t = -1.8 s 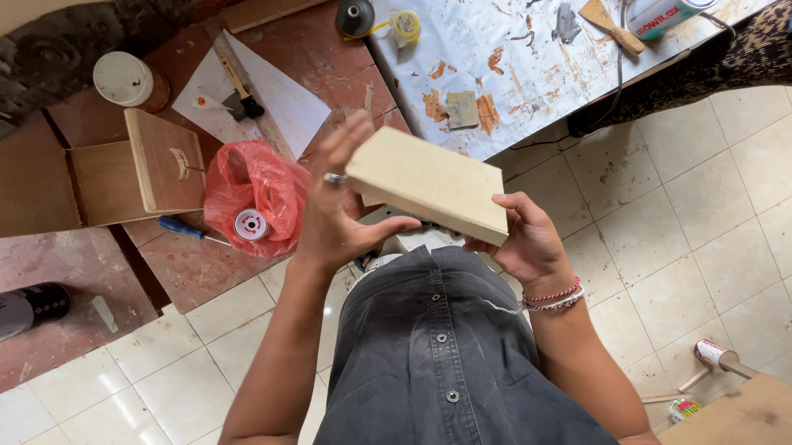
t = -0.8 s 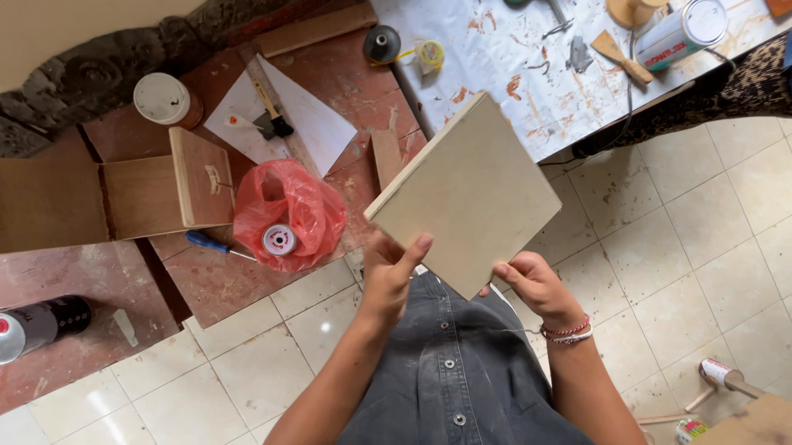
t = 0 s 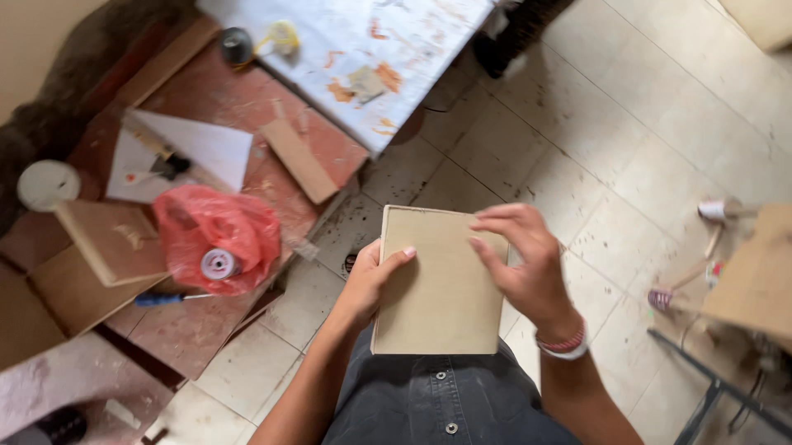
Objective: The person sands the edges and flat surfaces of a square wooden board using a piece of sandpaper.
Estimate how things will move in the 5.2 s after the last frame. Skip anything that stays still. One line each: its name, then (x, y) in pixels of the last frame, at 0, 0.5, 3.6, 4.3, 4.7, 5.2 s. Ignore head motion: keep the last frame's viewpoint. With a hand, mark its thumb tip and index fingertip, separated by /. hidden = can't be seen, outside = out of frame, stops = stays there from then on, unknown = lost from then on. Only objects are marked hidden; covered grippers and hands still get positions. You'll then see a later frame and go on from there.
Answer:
square pale wooden board: (441, 281) (657, 413) hidden outside outside outside
left hand: (414, 251)/(423, 243) (636, 380)/(607, 374) unknown
right hand: (474, 238)/(476, 226) (713, 380)/(720, 373) outside outside outside outside

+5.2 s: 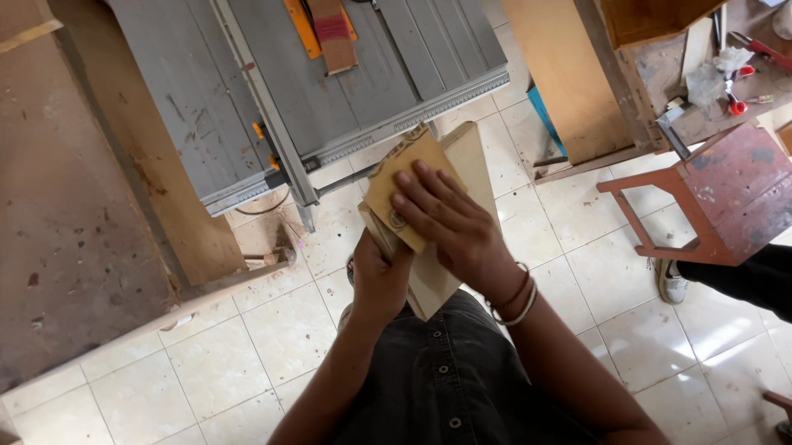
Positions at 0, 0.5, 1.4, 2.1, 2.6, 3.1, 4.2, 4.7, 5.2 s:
square pale wooden board: (433, 229) (398, 213) (424, 204) (627, 150) (665, 133) (660, 73) (719, 49) (715, 59) (714, 48)
piece of sandpaper: (411, 185) (419, 132) (471, 114) (678, 71) (775, 38) outside outside outside outside
left hand: (406, 238)/(406, 225) (379, 211)/(381, 202) (406, 192)/(411, 187) (607, 147)/(597, 135) (660, 118)/(646, 103) (662, 48)/(648, 47) (727, 33)/(708, 38) (719, 37)/(697, 45) (719, 22)/(701, 21)
right hand: (428, 210)/(398, 190) (421, 163)/(394, 138) (468, 147)/(445, 119) (709, 110)/(688, 69) (774, 72)/(744, 40) (726, 10)/outside (765, 5)/outside (768, 12)/outside outside

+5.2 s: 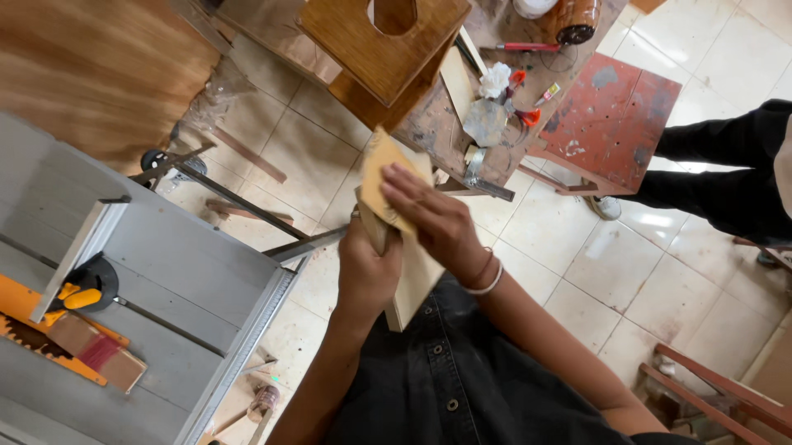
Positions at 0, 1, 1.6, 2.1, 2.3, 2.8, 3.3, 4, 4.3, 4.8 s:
square pale wooden board: (407, 247) (401, 237) (404, 234) (397, 242) (402, 239) (402, 251) (399, 259) (397, 262) (397, 261) (400, 253)
piece of sandpaper: (390, 180) (399, 161) (394, 164) (364, 191) (392, 169) (380, 185) (364, 198) (369, 205) (362, 206) (389, 187)
left hand: (394, 226)/(384, 215) (384, 224)/(373, 203) (387, 215)/(377, 195) (385, 221)/(373, 199) (387, 223)/(374, 203) (385, 227)/(373, 200) (389, 232)/(383, 210) (381, 229)/(374, 208) (376, 226)/(371, 211) (382, 239)/(367, 216)
right hand: (406, 200)/(376, 185) (419, 193)/(392, 172) (413, 194)/(384, 171) (400, 210)/(363, 194) (418, 200)/(385, 177) (408, 210)/(379, 189) (405, 221)/(373, 197) (394, 220)/(364, 201) (383, 225)/(362, 200) (412, 216)/(385, 192)

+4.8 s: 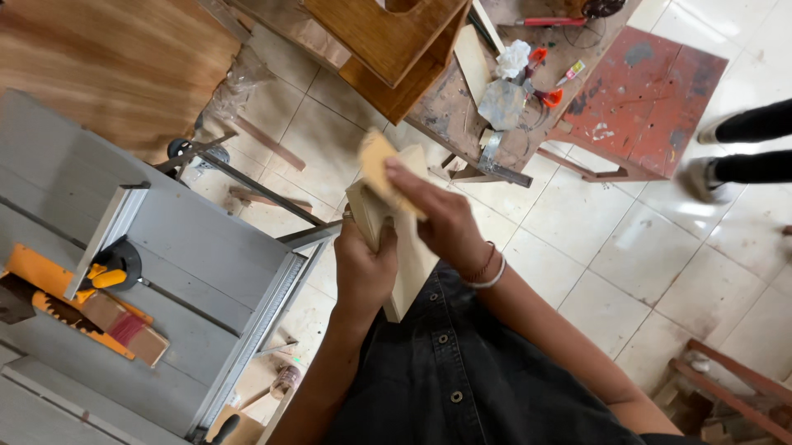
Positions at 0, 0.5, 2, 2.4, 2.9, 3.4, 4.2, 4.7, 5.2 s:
square pale wooden board: (403, 241) (405, 244) (406, 244) (406, 239) (406, 250) (404, 245) (397, 249) stops
piece of sandpaper: (386, 173) (383, 185) (377, 189) (391, 175) (361, 195) (373, 184) (381, 178) (351, 188) (376, 185)
right hand: (411, 202)/(382, 178) (413, 213)/(382, 190) (410, 208)/(374, 188) (418, 199)/(382, 178) (391, 207)/(357, 190) (412, 201)/(372, 181) (403, 201)/(374, 184) (382, 204)/(349, 189) (393, 210)/(365, 182)

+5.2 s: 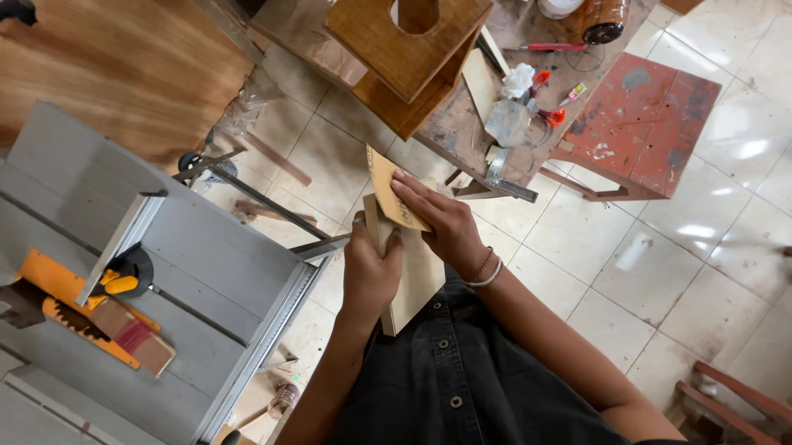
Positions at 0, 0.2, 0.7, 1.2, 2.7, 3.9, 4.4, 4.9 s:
square pale wooden board: (410, 255) (406, 254) (404, 249) (403, 249) (390, 252) (409, 252) stops
piece of sandpaper: (396, 189) (382, 196) (380, 186) (398, 176) (480, 194) (549, 176) (411, 175) (382, 182)
left hand: (395, 228)/(379, 206) (389, 227)/(372, 201) (388, 224)/(375, 196) (385, 234)/(374, 216) (356, 253)/(341, 227) (380, 248)/(379, 236) (397, 236)/(391, 220) (393, 229)/(385, 204)
right hand: (411, 213)/(386, 186) (398, 208)/(376, 186) (406, 203)/(376, 187) (410, 200)/(386, 186) (497, 207)/(491, 210) (555, 194)/(547, 190) (419, 203)/(385, 185) (394, 206)/(360, 190)

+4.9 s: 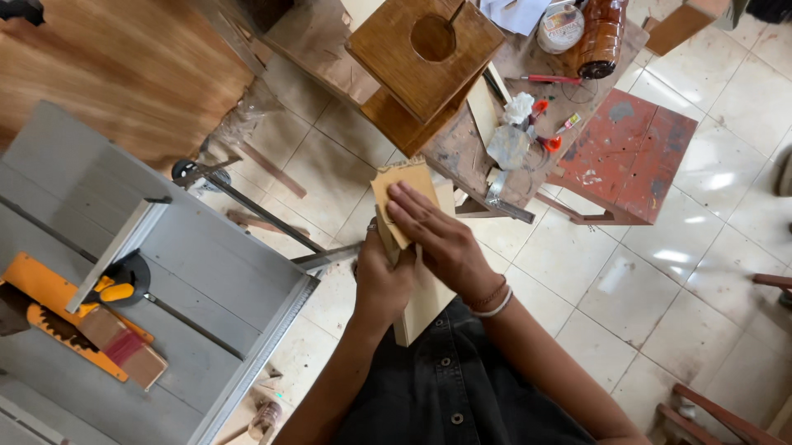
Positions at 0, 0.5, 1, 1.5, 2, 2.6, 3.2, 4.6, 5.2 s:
square pale wooden board: (421, 266) (420, 261) (425, 263) (421, 264) (416, 269) (418, 270) (414, 264) (412, 251) (413, 254)
piece of sandpaper: (405, 200) (422, 190) (427, 186) (405, 190) (419, 203) (420, 210) (409, 217) (411, 188) (414, 182)
right hand: (414, 223)/(384, 207) (427, 210)/(399, 192) (432, 210)/(402, 195) (418, 214)/(387, 199) (425, 222)/(393, 205) (429, 229)/(394, 214) (422, 236)/(381, 225) (421, 211)/(387, 202) (421, 209)/(389, 198)

